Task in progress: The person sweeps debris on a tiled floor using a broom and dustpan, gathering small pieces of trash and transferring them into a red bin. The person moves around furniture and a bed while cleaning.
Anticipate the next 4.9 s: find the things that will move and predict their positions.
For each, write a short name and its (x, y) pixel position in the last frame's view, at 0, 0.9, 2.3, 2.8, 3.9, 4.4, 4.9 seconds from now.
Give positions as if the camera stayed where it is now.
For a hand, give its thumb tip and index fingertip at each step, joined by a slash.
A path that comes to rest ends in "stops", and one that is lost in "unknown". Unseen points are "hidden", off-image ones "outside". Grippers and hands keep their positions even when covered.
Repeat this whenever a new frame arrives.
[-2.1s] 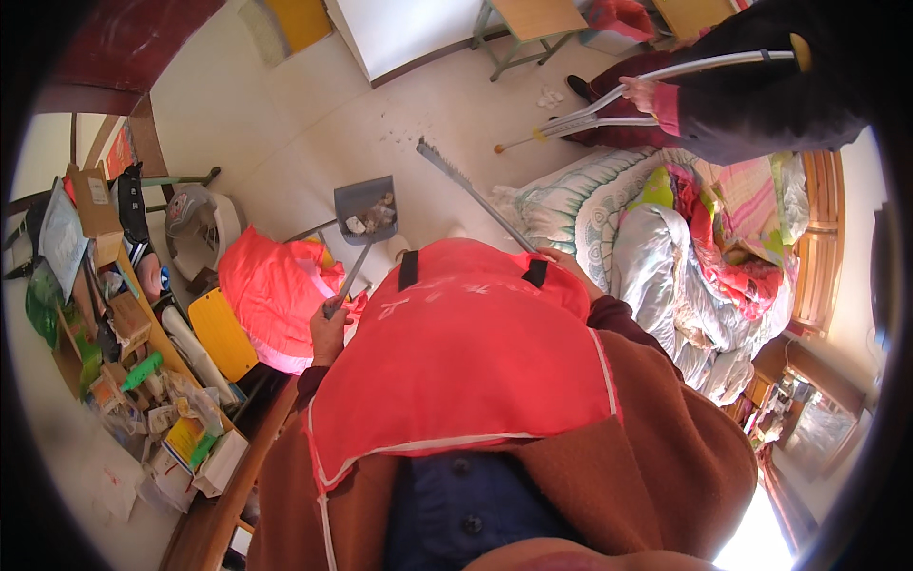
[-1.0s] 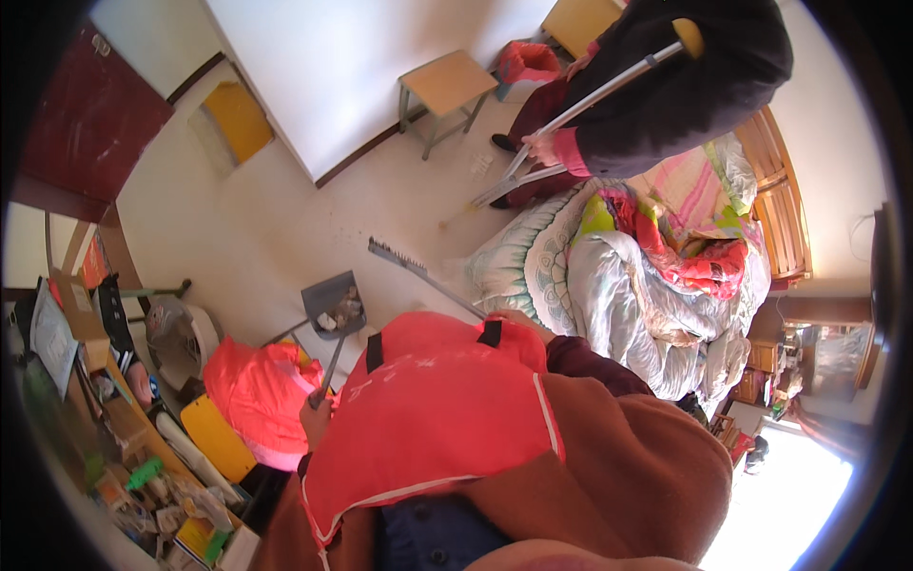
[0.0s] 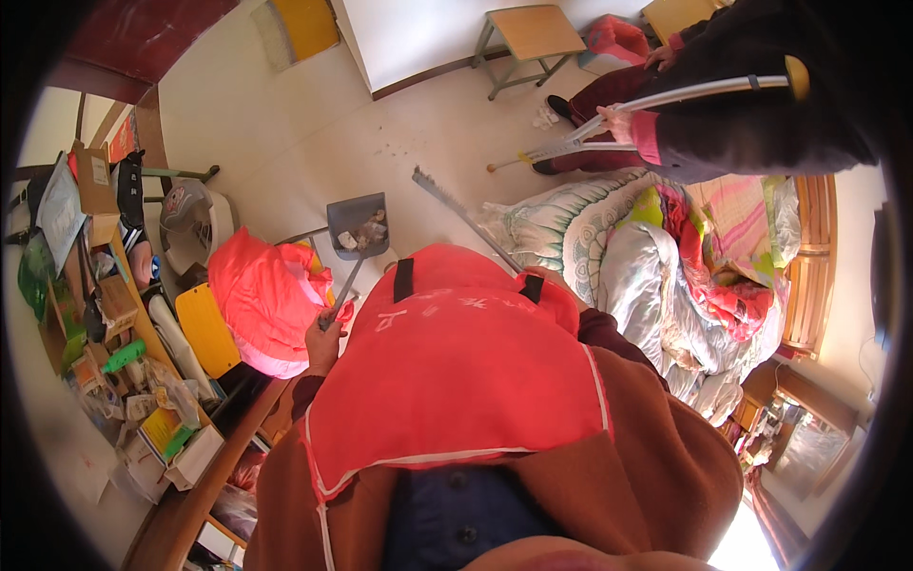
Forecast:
grey long-handled broom: (462, 213) (459, 215) (443, 141) (379, 228) (380, 181) (387, 246) (412, 245)
grey long-handled dustpan: (359, 234) (360, 242) (346, 225) (336, 229) (340, 233) (344, 241) (359, 260)
left hand: (338, 322)/(335, 311) (345, 330)/(342, 318) (335, 286)/(336, 281) (336, 269)/(337, 263) (344, 286)/(345, 280) (349, 299)/(350, 293) (357, 328)/(356, 319)
right hand: (524, 277)/(520, 270) (522, 270)/(521, 264) (452, 186)/(452, 181) (434, 279)/(432, 267) (435, 226)/(432, 216) (470, 297)/(465, 281) (504, 296)/(496, 279)

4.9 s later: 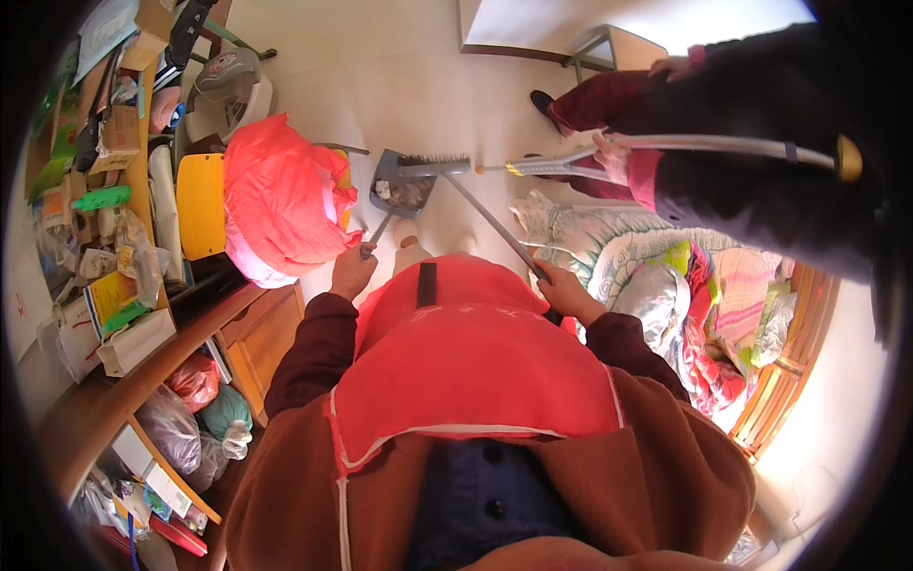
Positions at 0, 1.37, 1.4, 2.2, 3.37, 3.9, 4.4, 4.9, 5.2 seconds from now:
grey long-handled broom: (468, 196) (480, 213) (478, 212) (470, 228) (467, 240) (459, 241) (465, 251) (519, 247) (558, 235)
grey long-handled dustpan: (401, 190) (404, 222) (404, 223) (396, 237) (397, 245) (394, 243) (401, 248) (402, 253) (415, 249)
left hand: (371, 259)/(371, 249) (387, 298)/(385, 287) (386, 300)/(384, 289) (376, 312)/(376, 301) (373, 318)/(375, 307) (370, 318)/(371, 307) (367, 318)/(367, 307) (359, 310)/(361, 300) (360, 306)/(362, 296)
right hand: (540, 280)/(535, 262) (567, 283)/(559, 268) (566, 284)/(559, 269) (542, 312)/(539, 293) (534, 320)/(531, 301) (529, 324)/(526, 303) (522, 326)/(519, 306) (570, 317)/(562, 303) (593, 291)/(589, 284)

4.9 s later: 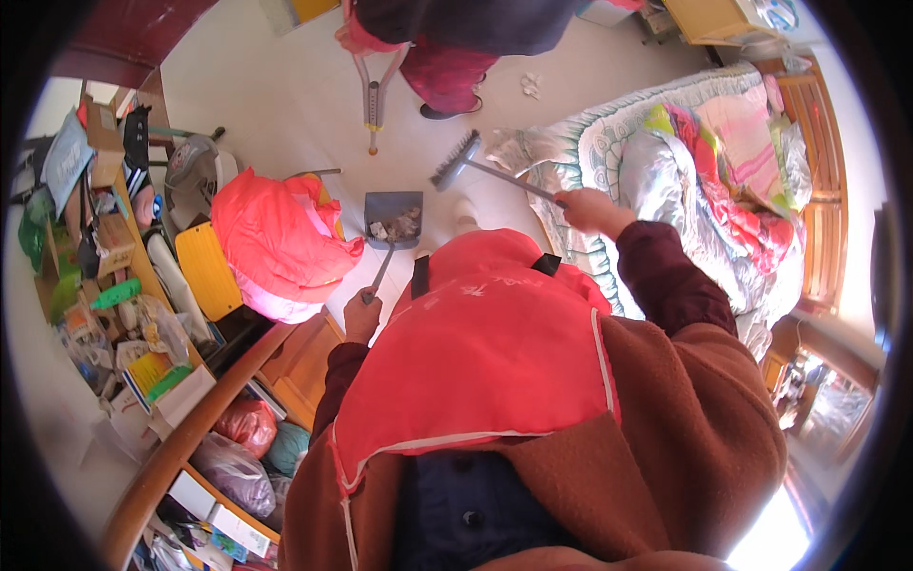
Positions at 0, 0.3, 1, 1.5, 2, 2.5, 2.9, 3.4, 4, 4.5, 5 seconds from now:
grey long-handled broom: (489, 170) (523, 144) (512, 104) (527, 101) (520, 112) (465, 158) (428, 175) (383, 169) (447, 110) (463, 111) (449, 140)
grey long-handled dustpan: (392, 228) (401, 219) (412, 225) (421, 211) (418, 199) (401, 222) (385, 234) (384, 241) (392, 217) (386, 186) (394, 198)
left hand: (374, 297)/(374, 289) (372, 292)/(372, 283) (382, 313)/(380, 309) (391, 295)/(389, 292) (395, 292)/(394, 286) (394, 317)/(393, 309) (389, 330)/(387, 321) (389, 335)/(388, 326) (406, 309)/(404, 305) (395, 297)/(391, 293) (391, 306)/(389, 303)
right hand: (572, 212)/(559, 204) (583, 179)/(578, 176) (530, 139)/(530, 139) (557, 150)/(554, 145) (558, 162)/(555, 157) (536, 193)/(531, 187) (503, 199)/(501, 202) (447, 170)/(454, 177) (518, 114)/(523, 122) (552, 127)/(551, 130) (526, 133)/(525, 137)

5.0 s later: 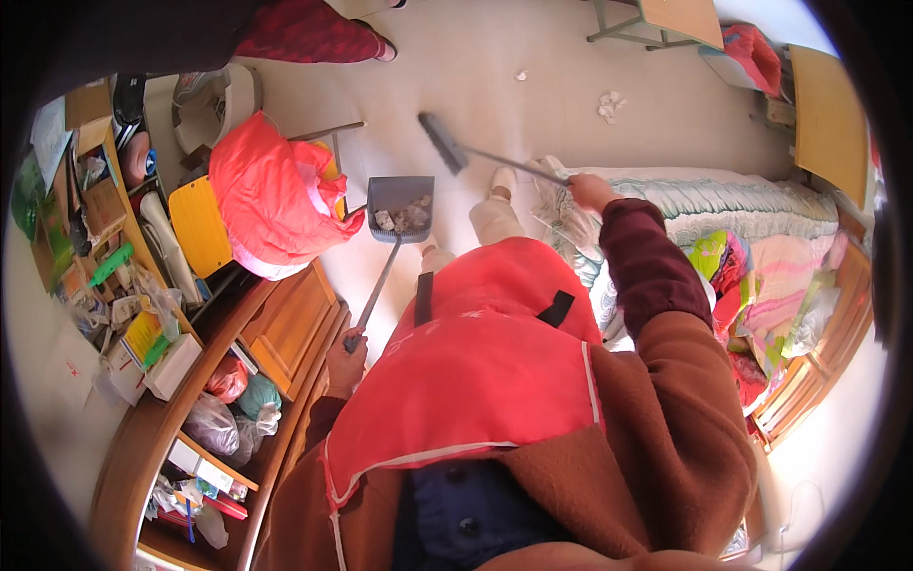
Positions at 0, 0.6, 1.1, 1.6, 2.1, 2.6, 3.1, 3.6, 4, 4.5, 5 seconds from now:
grey long-handled broom: (486, 154) (604, 124) (560, 148) (605, 115) (574, 34) (559, 60) (565, 32) (555, 34) (596, 109) (650, 83) (630, 94)
grey long-handled dustpan: (399, 218) (435, 159) (448, 109) (446, 78) (447, 76) (470, 77) (447, 83) (458, 81) (468, 83) (503, 74) (519, 71)
left hand: (364, 338)/(363, 331) (375, 289)/(375, 282) (357, 231)/(360, 222) (341, 179)/(345, 172) (347, 180)/(350, 172) (366, 174)/(370, 168) (354, 183)/(357, 174) (356, 178)/(360, 171) (364, 165)/(367, 158) (391, 138)/(395, 131) (409, 133)/(412, 128)
right hand: (572, 188)/(570, 187) (665, 193)/(663, 192) (633, 207)/(630, 203) (656, 204)/(654, 202) (581, 110)/(574, 114) (558, 157)/(549, 158) (578, 108)/(575, 118) (566, 115)/(555, 120) (602, 203)/(592, 203) (626, 133)/(620, 137) (615, 172)/(605, 176)

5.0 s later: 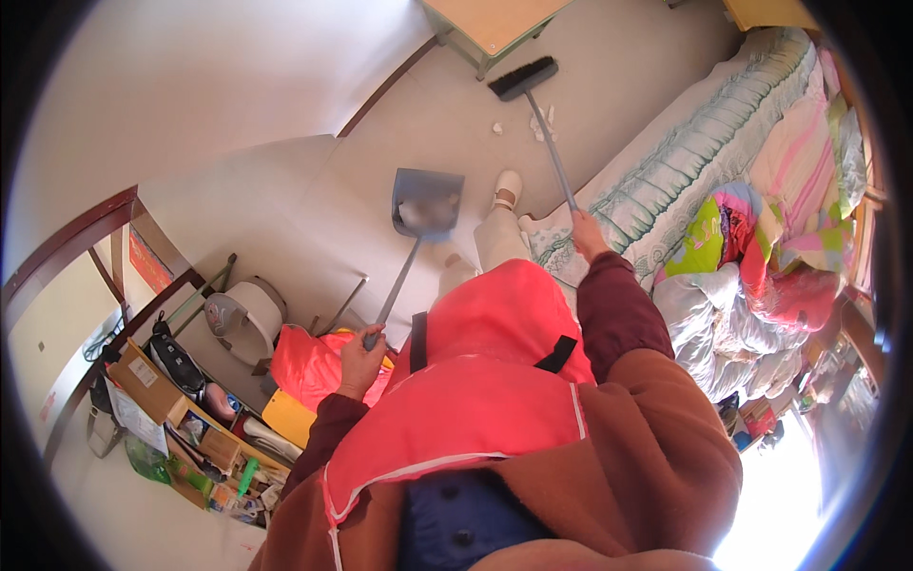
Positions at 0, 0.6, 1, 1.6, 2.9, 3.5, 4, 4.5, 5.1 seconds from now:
grey long-handled broom: (541, 120) (589, 94) (632, 120) (671, 45) (607, 23) (663, 91) (615, 114) (593, 156) (556, 169)
grey long-handled dustpan: (425, 213) (418, 215) (429, 200) (469, 141) (486, 149) (498, 147) (468, 150) (447, 158) (464, 151)
left hand: (380, 337)/(381, 329) (380, 342)/(380, 333) (375, 316)/(374, 307) (412, 284)/(411, 277) (441, 282)/(436, 273) (429, 272)/(429, 263) (383, 261)/(388, 245) (368, 249)/(373, 235) (401, 216)/(406, 206)
right hand: (574, 212)/(569, 219) (611, 183)/(604, 193) (638, 216)/(634, 215) (665, 77)/(665, 82) (638, 96)/(632, 87) (713, 184)/(709, 166) (618, 193)/(618, 181) (624, 264)/(625, 241) (564, 250)/(565, 233)

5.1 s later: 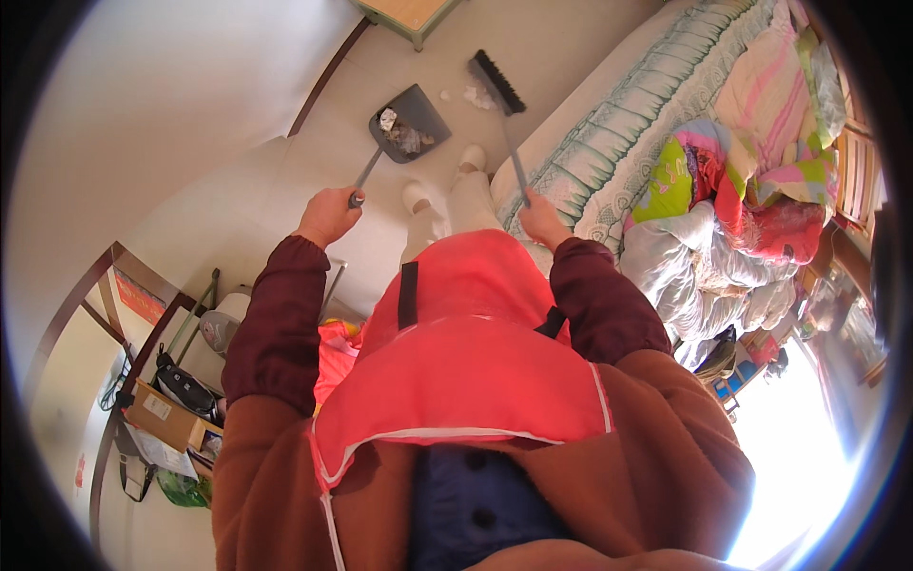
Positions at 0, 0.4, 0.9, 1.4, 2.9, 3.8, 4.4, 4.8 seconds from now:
grey long-handled broom: (506, 128) (444, 154) (502, 119) (440, 159) (549, 119) (536, 150) (644, 8) outside
grey long-handled dustpan: (405, 130) (402, 137) (391, 147) (377, 158) (388, 160) (435, 132) (524, 33) outside
clump of crumpled white tissues: (479, 97) (479, 97) (407, 124) (401, 137) (403, 139) (430, 113) (467, 66) (509, 32)
left hand: (354, 207)/(358, 196) (362, 203)/(364, 193) (345, 219)/(349, 209) (333, 226)/(337, 216) (326, 237)/(330, 227) (370, 200)/(372, 190) (454, 112)/(452, 105) (524, 47)/(518, 45)
right hand: (525, 209)/(526, 191) (489, 246)/(489, 223) (548, 205)/(549, 185) (499, 245)/(491, 227) (567, 197)/(568, 183) (560, 260)/(563, 238) (661, 87)/(659, 77) (682, 46)/(679, 39)

